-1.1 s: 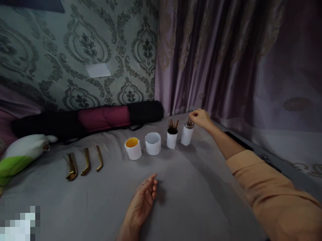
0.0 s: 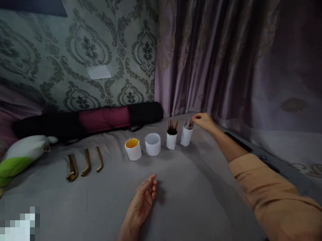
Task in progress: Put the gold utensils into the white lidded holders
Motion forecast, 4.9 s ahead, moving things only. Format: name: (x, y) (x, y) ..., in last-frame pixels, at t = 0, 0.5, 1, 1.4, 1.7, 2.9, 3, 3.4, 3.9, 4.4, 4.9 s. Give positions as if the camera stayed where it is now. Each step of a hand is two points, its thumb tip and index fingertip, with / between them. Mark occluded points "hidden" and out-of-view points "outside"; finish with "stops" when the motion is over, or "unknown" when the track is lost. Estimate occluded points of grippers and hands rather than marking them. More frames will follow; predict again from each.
left hand: (152, 179)/(155, 175) (152, 180)/(155, 175) (152, 179)/(155, 175) (152, 180)/(154, 175) (152, 180)/(154, 176) (152, 179)/(153, 176) (151, 179)/(153, 176) (143, 175)/(143, 174) (126, 170)/(127, 170) (110, 168)/(111, 168) (97, 169)/(100, 167)
right hand: (193, 119)/(191, 120) (196, 118)/(194, 119) (197, 115)/(194, 117) (199, 114)/(198, 119) (198, 119)/(196, 124) (161, 155)/(161, 162) (161, 156)/(161, 162) (160, 158)/(160, 163) stops

